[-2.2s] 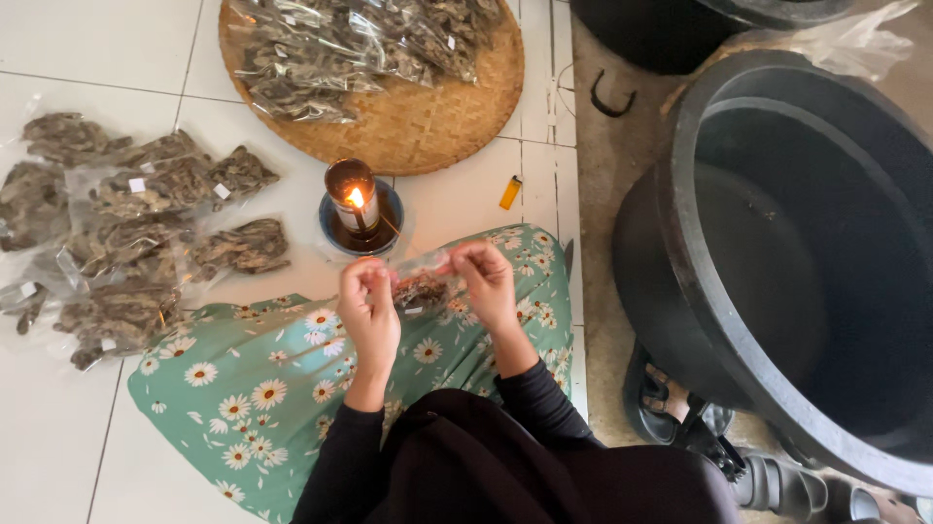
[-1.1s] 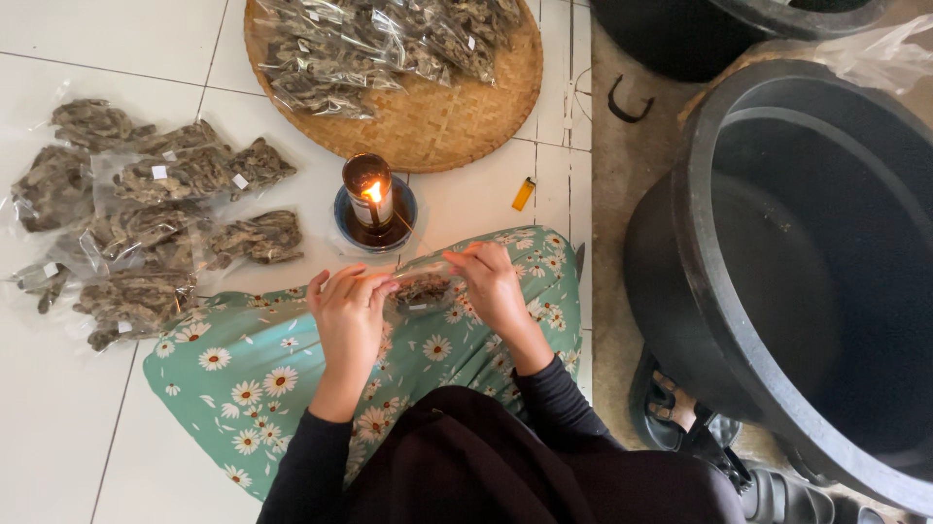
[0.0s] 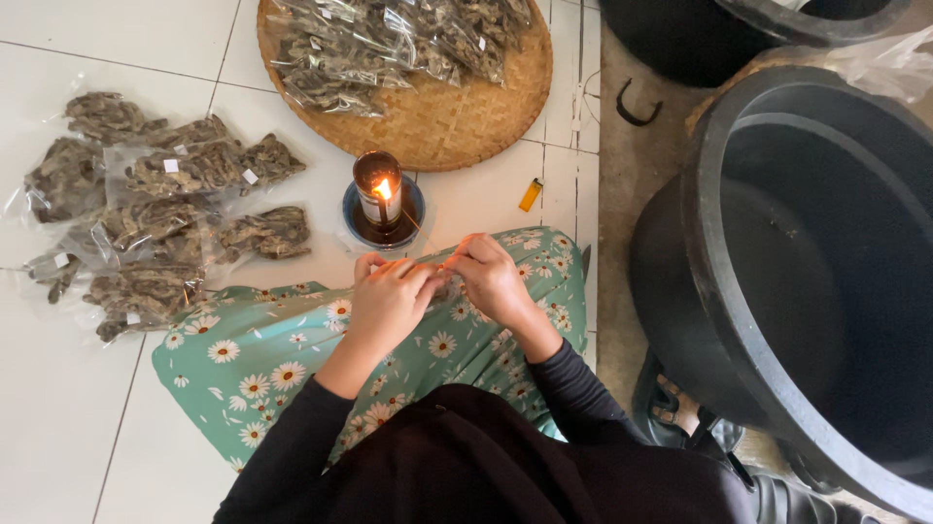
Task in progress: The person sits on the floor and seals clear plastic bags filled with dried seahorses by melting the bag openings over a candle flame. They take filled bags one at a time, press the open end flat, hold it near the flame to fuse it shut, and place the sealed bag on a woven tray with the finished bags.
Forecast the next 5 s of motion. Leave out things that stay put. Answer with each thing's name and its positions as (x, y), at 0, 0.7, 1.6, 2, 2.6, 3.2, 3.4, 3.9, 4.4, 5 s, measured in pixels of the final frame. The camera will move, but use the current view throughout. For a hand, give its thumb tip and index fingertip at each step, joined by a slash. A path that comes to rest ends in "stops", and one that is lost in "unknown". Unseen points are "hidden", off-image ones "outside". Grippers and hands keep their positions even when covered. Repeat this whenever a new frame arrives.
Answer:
clear labeled bag of dried seahorses: (439, 287) (436, 287) (439, 285) (439, 290) (424, 279) (401, 275) (399, 274) (398, 271) stops
left hand: (435, 280)/(432, 272) (419, 286)/(415, 284) (429, 273)/(424, 274) (430, 275)/(427, 276) (403, 250)/(399, 253) (369, 241)/(366, 245) (368, 239)/(364, 243) (370, 235)/(367, 240) (372, 229)/(367, 234) (368, 226)/(363, 230)
right hand: (462, 272)/(450, 266) (476, 262)/(462, 260) (470, 261)/(458, 260) (449, 270)/(448, 269) (445, 235)/(431, 238) (404, 223)/(396, 224) (404, 221)/(399, 224) (406, 217)/(403, 221) (406, 212)/(402, 219) (403, 209)/(400, 213)

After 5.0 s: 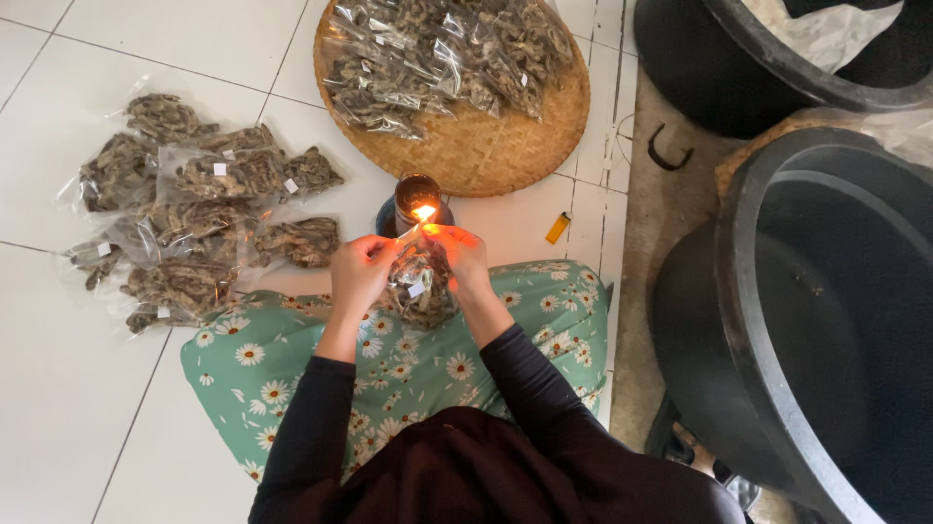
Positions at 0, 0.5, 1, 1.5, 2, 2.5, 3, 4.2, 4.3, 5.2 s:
clear labeled bag of dried seahorses: (420, 284) (420, 280) (424, 275) (428, 270) (433, 267) (430, 266) (424, 271) (434, 264) (433, 262) (442, 257)
left hand: (398, 243)/(391, 246) (399, 238)/(393, 241) (401, 233)/(398, 235) (403, 230)/(401, 231) (402, 230)/(403, 233) (395, 231)/(401, 235) (389, 238)/(392, 246) (393, 230)/(395, 233) stops
right hand: (431, 230)/(428, 233) (433, 224)/(430, 228) (438, 219)/(436, 223) (445, 216)/(442, 217) (450, 211)/(448, 214) (446, 210)/(444, 212) (437, 216)/(433, 219) (448, 207)/(448, 210) (450, 207)/(449, 210) (459, 205)/(458, 208)

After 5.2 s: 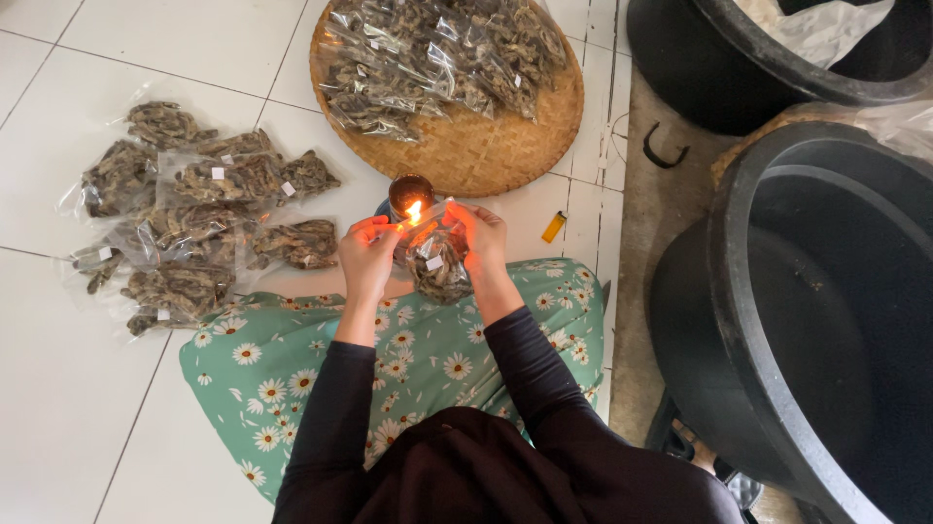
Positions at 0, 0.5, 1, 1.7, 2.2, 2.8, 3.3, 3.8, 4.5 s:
clear labeled bag of dried seahorses: (439, 258) (441, 257) (443, 256) (448, 253) (451, 251) (456, 250) stops
left hand: (396, 229)/(395, 229) (397, 230)/(398, 232) (399, 228)/(398, 228) (401, 229)/(401, 227) (401, 230)/(402, 226) (406, 234)/(408, 227) (411, 233)/(413, 229) (417, 230)/(418, 224) (407, 232)/(410, 225)
right hand: (455, 206)/(454, 209) (459, 205)/(458, 207) (464, 203)/(462, 205) (469, 201)/(468, 203) (472, 200)/(472, 201) (479, 199)/(480, 200) (484, 199)/(483, 198) (489, 198)/(491, 198) (483, 196)/(482, 196)

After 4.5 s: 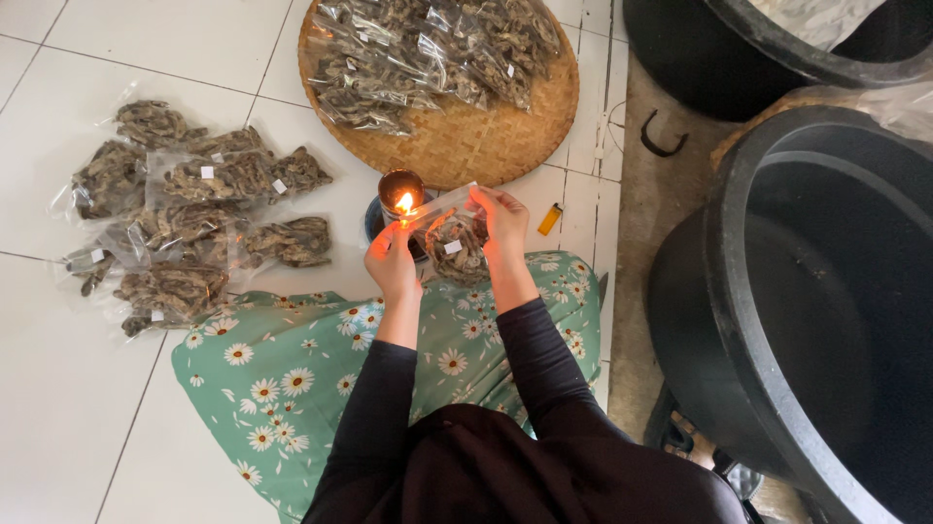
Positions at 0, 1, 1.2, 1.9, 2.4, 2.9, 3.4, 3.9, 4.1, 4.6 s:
clear labeled bag of dried seahorses: (455, 242) (436, 248) (431, 250) (421, 258) (415, 262) (415, 259) (426, 252) (439, 243) (445, 241) (458, 239)
left hand: (402, 227)/(404, 220) (379, 240)/(380, 239) (374, 243)/(376, 243) (360, 256)/(364, 254) (354, 263)/(354, 264) (353, 255)/(355, 254) (368, 239)/(372, 237) (384, 227)/(386, 225) (389, 225)/(395, 220) (404, 219)/(408, 212)
right hand: (478, 190)/(477, 189) (450, 195)/(448, 199) (443, 194)/(441, 196) (431, 203)/(430, 206) (422, 210)/(421, 212) (424, 206)/(424, 207) (442, 196)/(441, 197) (456, 190)/(457, 191) (464, 187)/(464, 189) (479, 185)/(478, 186)

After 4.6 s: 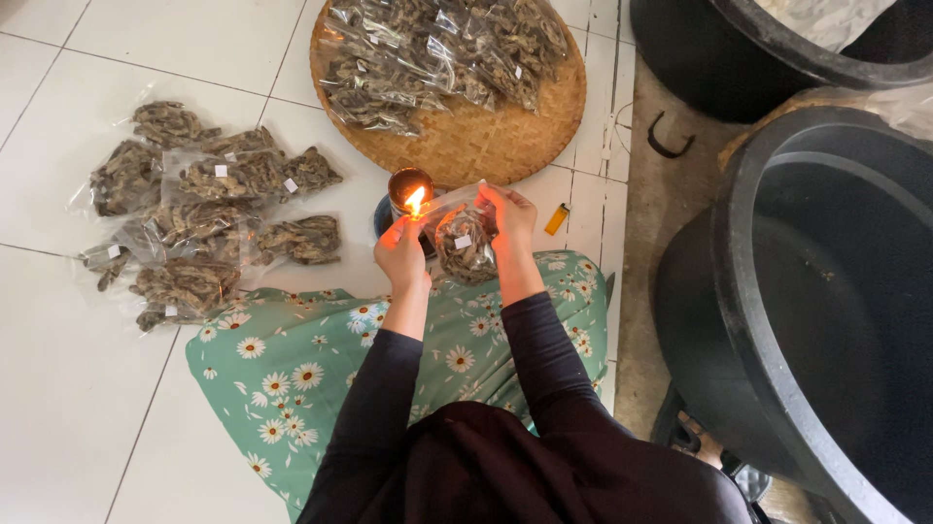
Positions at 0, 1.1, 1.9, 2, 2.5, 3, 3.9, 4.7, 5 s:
clear labeled bag of dried seahorses: (465, 239) (513, 295) (527, 322) (529, 329) (480, 375) (425, 357) (246, 215) (275, 220) (275, 220)
clear labeled bag of dried seahorses: (518, 80) (518, 80) (518, 80) (518, 80) (518, 80) (518, 80) (518, 80) (531, 95) (544, 171)
left hand: (412, 218)/(416, 212) (435, 279)/(417, 254) (525, 294)/(525, 291) (532, 312)/(528, 270) (486, 352)/(481, 323) (400, 371)/(393, 354) (196, 219)/(214, 223) (219, 208)/(195, 205) (432, 241)/(386, 204)
right hand: (486, 185)/(485, 187) (568, 268)/(572, 265) (542, 299)/(548, 296) (541, 302)/(546, 296) (470, 336)/(470, 333) (430, 336)/(430, 324) (496, 106)/(491, 62) (542, 93)/(547, 96) (560, 136)/(571, 137)

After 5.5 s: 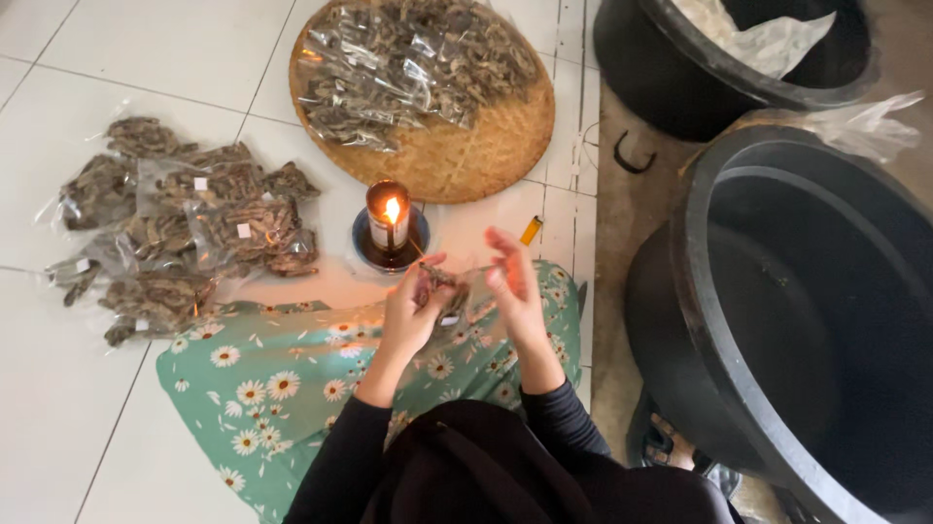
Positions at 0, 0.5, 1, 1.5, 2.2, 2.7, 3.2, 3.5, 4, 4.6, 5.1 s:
clear labeled bag of dried seahorses: (450, 295) (438, 313) (449, 333) (441, 326) (428, 334) (436, 319) stops
left hand: (447, 286)/(444, 257) (453, 348)/(422, 273) (457, 359)/(437, 304) (450, 350)/(435, 303) (448, 352)/(434, 305) (443, 340)/(419, 291) (425, 316)/(411, 288) (427, 322)/(406, 291) (400, 300)/(391, 306) (389, 298)/(391, 291) (406, 315)/(402, 306)
right hand: (482, 275)/(489, 238) (466, 290)/(466, 287) (461, 317)/(458, 303) (475, 312)/(476, 305) (434, 336)/(420, 331) (530, 299)/(555, 264) (447, 298)/(445, 276) (446, 295)/(441, 289) (454, 287)/(446, 283) (462, 285)/(462, 278) (462, 304)/(458, 287)

